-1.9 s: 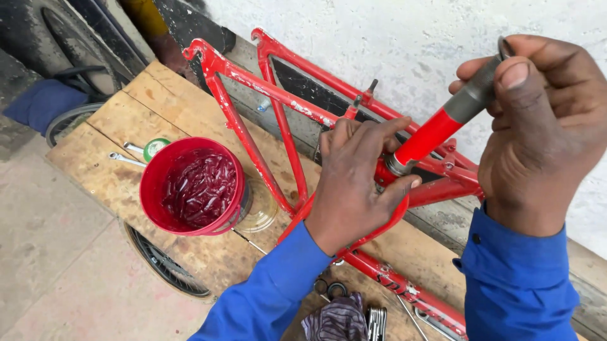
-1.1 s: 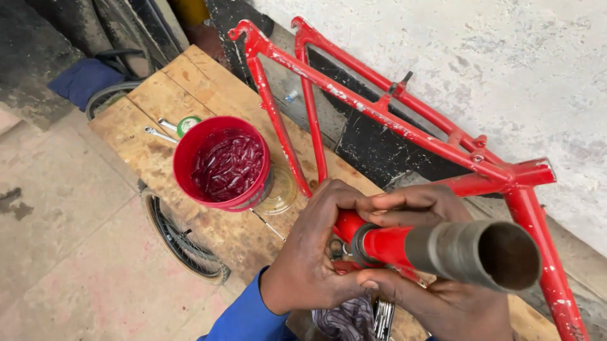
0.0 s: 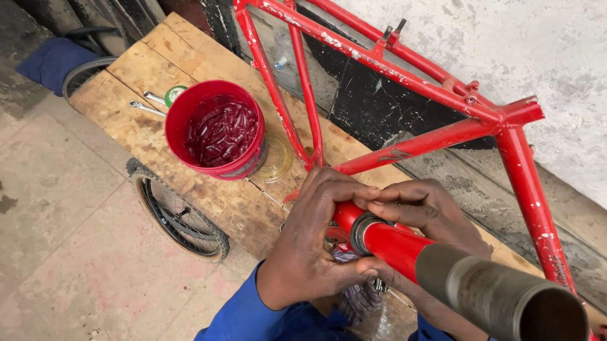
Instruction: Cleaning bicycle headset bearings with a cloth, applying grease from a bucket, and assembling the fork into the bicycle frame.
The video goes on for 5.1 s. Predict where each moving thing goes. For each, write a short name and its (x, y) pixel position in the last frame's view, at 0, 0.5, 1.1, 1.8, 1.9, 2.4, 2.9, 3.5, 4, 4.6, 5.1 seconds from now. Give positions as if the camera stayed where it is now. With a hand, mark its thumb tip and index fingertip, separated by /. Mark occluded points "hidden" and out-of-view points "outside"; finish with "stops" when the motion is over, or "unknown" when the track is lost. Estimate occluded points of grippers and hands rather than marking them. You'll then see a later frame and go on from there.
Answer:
red bicycle fork: (355, 227) (357, 240) (357, 272) (362, 272) (363, 271) (363, 260) (354, 244) (399, 137) (401, 104) stops
dark metal crown race ring: (365, 234) (369, 248) (369, 282) (371, 281) (371, 280) (372, 268) (367, 252) (408, 125) (410, 90) stops
left hand: (379, 270)/(372, 197) (376, 286)/(375, 210) (379, 312)/(378, 241) (373, 311)/(383, 243) (373, 310)/(383, 244) (375, 301)/(383, 231) (384, 278)/(372, 205) (415, 164)/(400, 104) (408, 118)/(394, 75) (294, 199)/(287, 192) (291, 239)/(288, 232)
right hand: (364, 264)/(374, 210) (358, 277)/(374, 224) (354, 312)/(372, 253) (359, 309)/(380, 256) (360, 308)/(381, 259) (357, 301)/(382, 248) (370, 322)/(385, 214) (385, 180)/(388, 157) (390, 145)/(396, 121) (385, 175)/(403, 164) (307, 216)/(305, 212)

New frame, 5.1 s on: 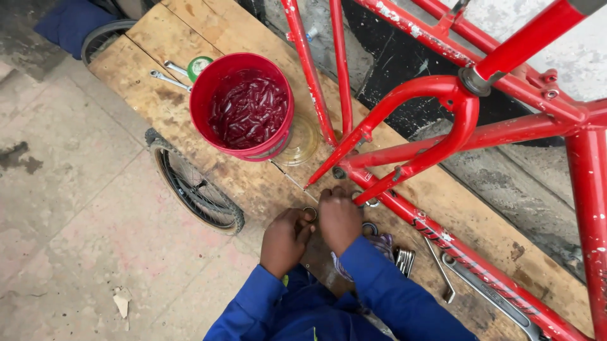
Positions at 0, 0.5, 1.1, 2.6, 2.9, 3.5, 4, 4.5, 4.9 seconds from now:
caged ball bearing ring: (308, 211) (302, 215) (274, 198) (266, 194) (280, 197) (321, 217) (346, 213) (371, 203) (380, 212)
left hand: (313, 226)/(310, 218) (293, 210)/(298, 212) (263, 192)/(273, 196) (254, 190)/(266, 195) (267, 191)/(280, 199) (311, 204)/(323, 213) (336, 199)/(345, 209) (356, 201)/(362, 203) (361, 208)/(370, 215)
right hand: (329, 203)/(328, 198) (318, 206)/(316, 193) (289, 106)/(257, 95) (259, 164)/(253, 161) (293, 218)/(296, 214) (346, 242)/(342, 247) (372, 244)/(369, 239) (364, 225)/(407, 180) (373, 230)/(415, 183)

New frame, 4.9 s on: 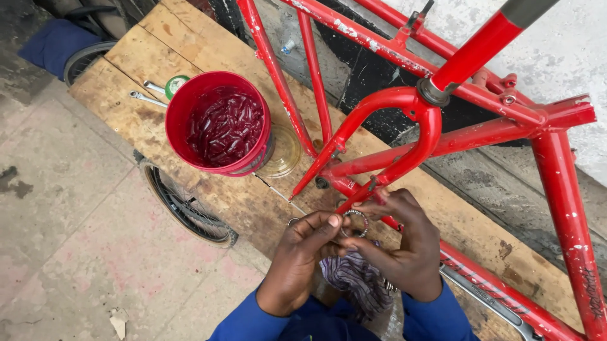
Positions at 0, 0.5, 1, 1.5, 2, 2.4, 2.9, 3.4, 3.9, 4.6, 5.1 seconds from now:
caged ball bearing ring: (354, 224) (344, 227) (343, 227) (356, 221) (372, 219) (371, 230) (364, 220) (362, 218) (359, 212) (364, 209) (365, 227)
left hand: (335, 220)/(346, 226) (331, 222)/(340, 234) (328, 225)/(338, 234) (342, 226)/(352, 229) (357, 226)/(365, 227) (355, 226)/(359, 233) (349, 219)/(353, 226) (347, 217)/(352, 224) (342, 214)/(349, 218) (351, 222)/(358, 222) (339, 217)/(351, 214)
right hand: (348, 242)/(383, 194) (366, 271)/(361, 225) (375, 283)/(359, 253) (353, 245)/(391, 197) (368, 238)/(409, 187) (373, 252)/(401, 176) (379, 270)/(381, 243) (376, 265)/(372, 235) (375, 263)/(376, 225) (362, 224)/(392, 187) (369, 241)/(382, 181)

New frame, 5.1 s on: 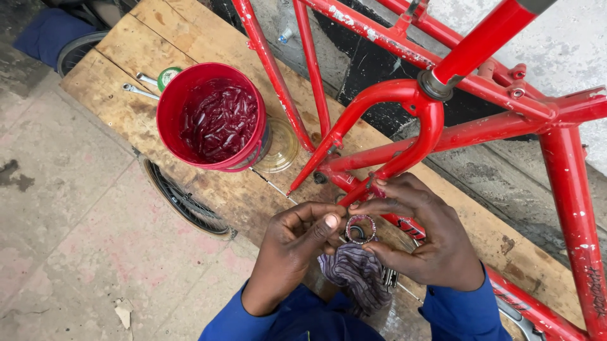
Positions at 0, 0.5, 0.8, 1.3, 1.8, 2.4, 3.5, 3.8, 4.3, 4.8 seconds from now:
red bicycle fork: (429, 97) (429, 97) (429, 97) (429, 97) (429, 97) (429, 97) (429, 97) (429, 97) (423, 103) outside
dark metal crown race ring: (435, 85) (435, 85) (435, 85) (435, 85) (435, 85) (435, 85) (435, 85) (435, 85) (431, 94) outside
caged ball bearing ring: (360, 229) (360, 242) (355, 243) (355, 233) (353, 232) (380, 231) (442, 240) (436, 238) (383, 171) (404, 201)
left hand: (334, 219)/(347, 214) (345, 240)/(373, 221) (339, 240)/(375, 220) (339, 234)/(369, 218) (341, 237)/(366, 215) (370, 238)/(389, 212) (437, 230)/(453, 238) (433, 229)/(443, 241) (373, 154)/(391, 183) (405, 176)/(416, 216)
right hand: (365, 245)/(378, 183) (367, 258)/(375, 188) (364, 262)/(379, 190) (373, 297)/(364, 235) (378, 304)/(358, 258) (407, 310)/(390, 256) (451, 298)/(449, 262) (486, 249)/(533, 234) (414, 139)/(477, 123) (547, 321)/outside

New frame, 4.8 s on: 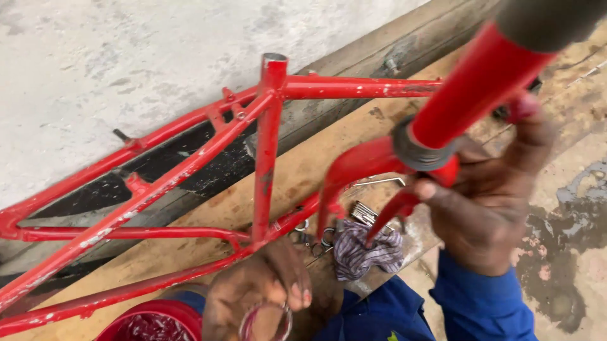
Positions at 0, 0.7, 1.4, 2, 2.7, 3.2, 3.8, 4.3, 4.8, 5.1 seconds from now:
red bicycle fork: (414, 159) (563, 130) (606, 136) outside outside outside outside outside outside outside
dark metal crown race ring: (421, 145) (579, 126) outside outside outside outside outside outside outside outside
caged ball bearing ring: (266, 324) (514, 144) outside (598, 76) outside (603, 110) outside outside outside outside
left hand: (239, 332)/(288, 298) (526, 153)/(493, 114) outside outside/(572, 63) outside/(582, 98) outside/(574, 95) outside/(606, 90) outside outside outside
right hand: (416, 183)/(521, 100) (568, 147)/(564, 122) outside/(600, 99) outside outside outside outside outside outside outside

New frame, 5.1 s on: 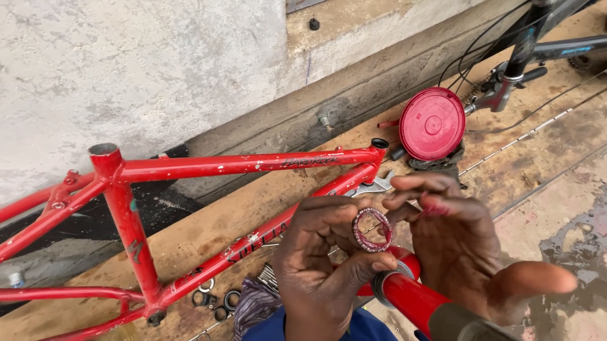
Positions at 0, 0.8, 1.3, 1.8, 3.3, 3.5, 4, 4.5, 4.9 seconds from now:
red bicycle fork: (389, 275) (380, 249) (393, 261) (366, 250) (363, 249) (363, 251) stops
dark metal crown race ring: (393, 285) (382, 250) (394, 262) (374, 251) (374, 247) (374, 249) (379, 253) (376, 252) (381, 253)
caged ball bearing ring: (372, 230) (519, 290) (501, 290) (465, 288) (379, 248) (378, 250) (383, 253) (380, 251) (385, 252)
left hand: (394, 261)/(349, 215) (511, 308)/(413, 192) outside/(420, 213) outside/(422, 234) (398, 272)/(361, 195) (396, 270)/(361, 196) (396, 268)/(362, 198) (400, 270)/(358, 198) (384, 259)/(351, 202)
right hand: (550, 277)/(433, 206) outside/(436, 294) outside/(452, 289) (390, 221)/(391, 178) (395, 278)/(473, 196) (376, 272)/(433, 199) (393, 292)/(451, 180) (414, 282)/(439, 178) (392, 288)/(394, 184)

